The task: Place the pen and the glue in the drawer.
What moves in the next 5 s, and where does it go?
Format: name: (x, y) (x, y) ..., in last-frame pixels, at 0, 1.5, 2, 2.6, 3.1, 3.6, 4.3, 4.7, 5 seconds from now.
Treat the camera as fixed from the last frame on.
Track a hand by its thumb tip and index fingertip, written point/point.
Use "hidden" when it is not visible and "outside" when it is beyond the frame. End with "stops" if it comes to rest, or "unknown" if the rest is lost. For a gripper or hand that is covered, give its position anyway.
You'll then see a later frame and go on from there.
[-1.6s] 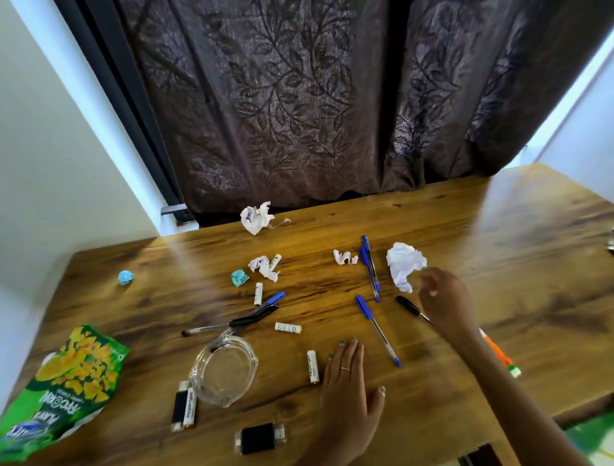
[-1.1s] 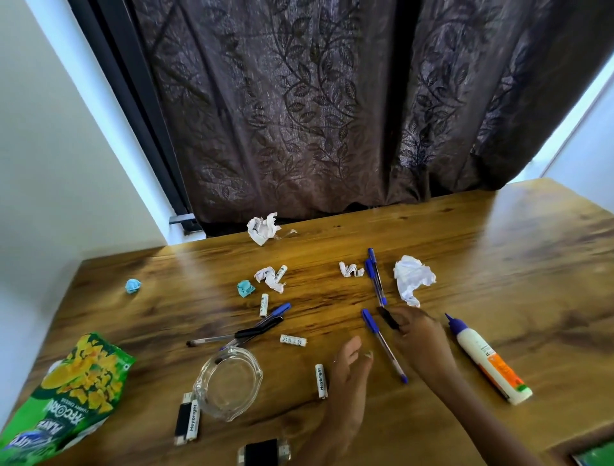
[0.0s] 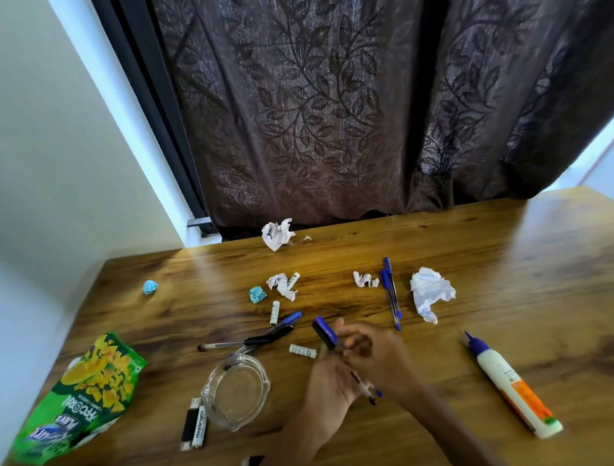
blue-capped pen: (390, 299) (342, 342) hidden hidden hidden hidden hidden hidden hidden
blue-capped pen: (392, 286) (392, 286) (392, 286) (392, 292) (306, 347) hidden hidden hidden hidden
black-capped pen: (236, 343) (236, 343) (236, 343) (236, 343) (236, 343) (242, 342) (287, 316) (273, 366) hidden
bunch of pens: hidden (335, 363) (335, 365) (332, 365) (312, 359) (237, 380) (251, 382) (263, 382) (244, 375)
left hand: (355, 366)/(354, 327) (339, 342)/(349, 331) (345, 346)/(349, 331) (342, 349)/(345, 332) (322, 341)/(326, 328) (241, 359)/(242, 341) (258, 362)/(261, 343) (275, 365)/(284, 348) (251, 362)/(256, 341)
right hand: (346, 352)/(335, 329) (344, 354)/(339, 340) (346, 350)/(344, 352) (409, 315)/(404, 290) (328, 358)/(314, 349) (260, 340)/(256, 328) (277, 289)/(279, 288) (263, 337)/(258, 324) (277, 330)/(272, 320)

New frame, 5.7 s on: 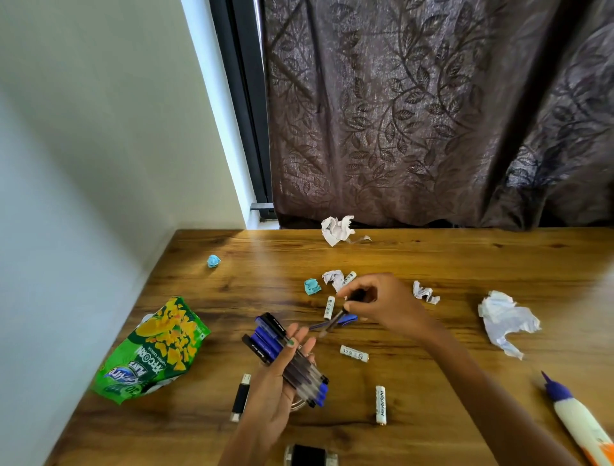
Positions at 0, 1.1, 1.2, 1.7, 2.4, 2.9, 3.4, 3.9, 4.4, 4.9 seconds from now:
blue-capped pen: (329, 324) (333, 331) (333, 329) (357, 337) (384, 416) hidden hidden hidden hidden hidden
bunch of pens: (288, 361) (296, 363) (296, 362) (305, 366) (365, 422) outside outside outside outside outside
left hand: (297, 345)/(299, 326) (305, 346)/(306, 333) (304, 346)/(305, 333) (318, 351)/(319, 337) (390, 414)/(388, 398) outside outside outside outside outside
right hand: (343, 303)/(336, 293) (351, 330)/(351, 321) (355, 330)/(353, 324) (348, 289)/(343, 279) (374, 353)/(371, 345) (527, 441)/(505, 426) outside outside outside outside

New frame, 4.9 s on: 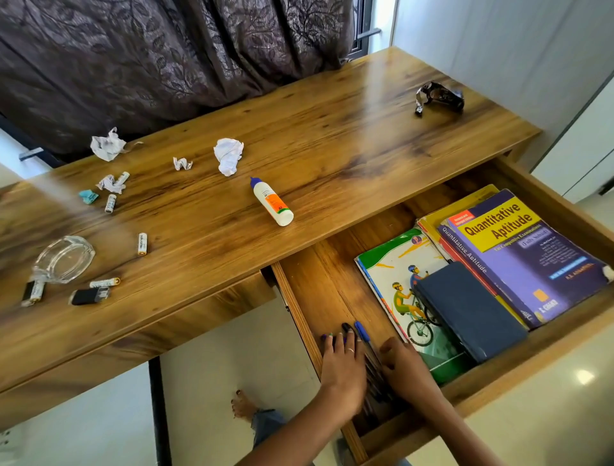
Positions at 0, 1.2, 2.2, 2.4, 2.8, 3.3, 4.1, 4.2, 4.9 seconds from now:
bunch of pens: (369, 367) (358, 377) (358, 377) (358, 376) (359, 378) (363, 381) (360, 372) stops
white glue bottle: (272, 202) (272, 202) (272, 202) (272, 202) (272, 202) (272, 202) (267, 198) (267, 198) (384, 314)
left hand: (359, 378)/(356, 331) (323, 331)/(316, 336) (337, 333)/(350, 316) (339, 337)/(352, 319) (342, 338)/(355, 320) (351, 320)/(353, 308) (239, 264)/(229, 246) (238, 265)/(228, 246) (288, 285)/(261, 260)
right hand: (381, 363)/(381, 348) (387, 371)/(380, 369) (384, 358)/(377, 346) (387, 357)/(381, 349) (387, 373)/(382, 360) (382, 352)/(379, 339) (261, 214)/(282, 187) (265, 214)/(282, 192) (385, 328)/(399, 322)

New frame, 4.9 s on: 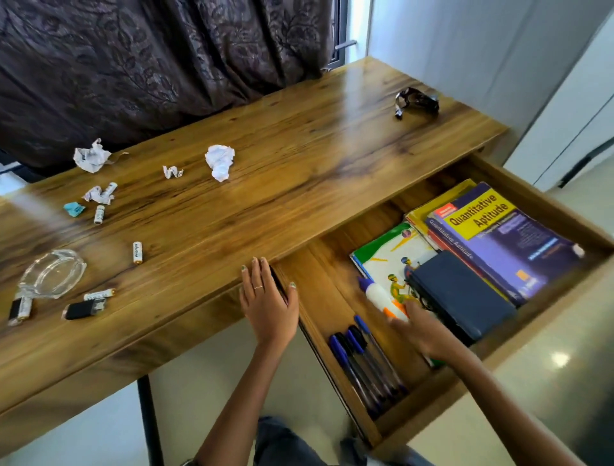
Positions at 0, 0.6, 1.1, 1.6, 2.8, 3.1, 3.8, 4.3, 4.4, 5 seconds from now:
white glue bottle: (386, 303) (395, 336) (398, 342) (397, 341) (398, 325) (398, 325) (398, 325) hidden hidden hidden
wooden drawer: (436, 290) (436, 290) (436, 290) (436, 290) (435, 287) (427, 275) (406, 229) (396, 217) (394, 216) (392, 212)
left hand: (290, 283)/(262, 261) (360, 362)/(333, 358) unknown
right hand: (387, 317)/(399, 311) (392, 346)/(404, 321) (396, 344)/(402, 325) (394, 344)/(400, 323) (441, 398)/(439, 350) (423, 372)/(422, 329) (354, 282)/(360, 252) (335, 259)/(325, 231) (335, 259)/(326, 232) (327, 251)/(323, 239)

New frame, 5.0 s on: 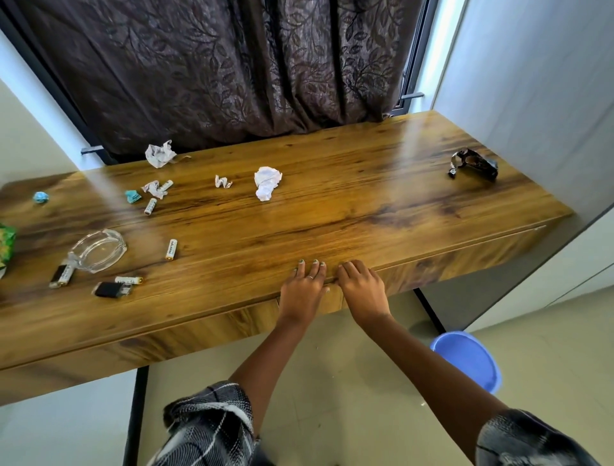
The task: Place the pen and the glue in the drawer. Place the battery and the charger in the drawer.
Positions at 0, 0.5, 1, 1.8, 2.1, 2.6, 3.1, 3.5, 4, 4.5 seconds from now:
wooden drawer: (422, 272) (394, 279) (394, 279) hidden hidden hidden hidden hidden hidden hidden
white battery: (172, 250) (172, 250) (172, 250) (167, 232) (78, 213) (65, 239) (74, 240) (66, 239) (72, 241) (72, 243)
white battery: (151, 206) (151, 206) (151, 206) (151, 206) (151, 206) (149, 204) (77, 214) (72, 234) (78, 235) (78, 237)
white battery: (166, 186) (166, 186) (166, 186) (166, 186) (166, 186) (166, 186) (166, 186) (166, 186) (169, 185) (88, 234)
left hand: (320, 311)/(316, 281) (278, 327)/(272, 294) (169, 319)/(149, 310) (100, 244)/(98, 231) (71, 209)/(105, 214) (64, 213)/(75, 203) (67, 213)/(93, 210) (69, 215)/(82, 205) (72, 215)/(91, 207) (64, 214)/(94, 210)
right hand: (346, 294)/(345, 281) (304, 309)/(298, 291) (184, 298)/(178, 280) (169, 241)/(163, 229) (75, 215)/(71, 204) (136, 203)/(146, 192) (70, 204)/(64, 197) (159, 182)/(154, 177) (161, 184)/(167, 182) (83, 207)/(86, 213)

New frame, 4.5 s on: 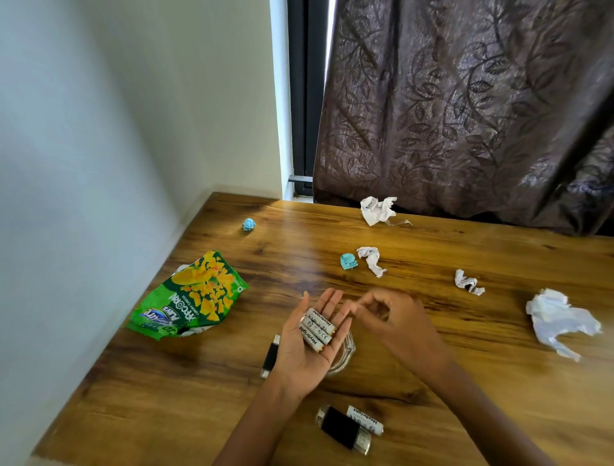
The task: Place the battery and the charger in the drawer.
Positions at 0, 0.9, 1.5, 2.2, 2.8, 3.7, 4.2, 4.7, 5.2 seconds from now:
white battery: (365, 420) (352, 339) (325, 324) hidden hidden hidden hidden hidden hidden
white battery: hidden hidden hidden hidden (282, 357) (331, 341) (333, 355) stops
left hand: (313, 295)/(339, 293) (309, 302)/(338, 301) (294, 312)/(322, 320) (286, 323)/(294, 330) (261, 334)/(276, 322) (301, 341)/(298, 311) (314, 347)/(302, 310) (289, 382)/(281, 354) (336, 442)/(321, 392)
right hand: (351, 305)/(351, 314) (350, 349)/(352, 341) (330, 322)/(321, 313) (330, 322)/(319, 314) (271, 366)/(277, 324) (316, 358)/(329, 319) (342, 369)/(358, 325) (401, 440)/(390, 405) outside

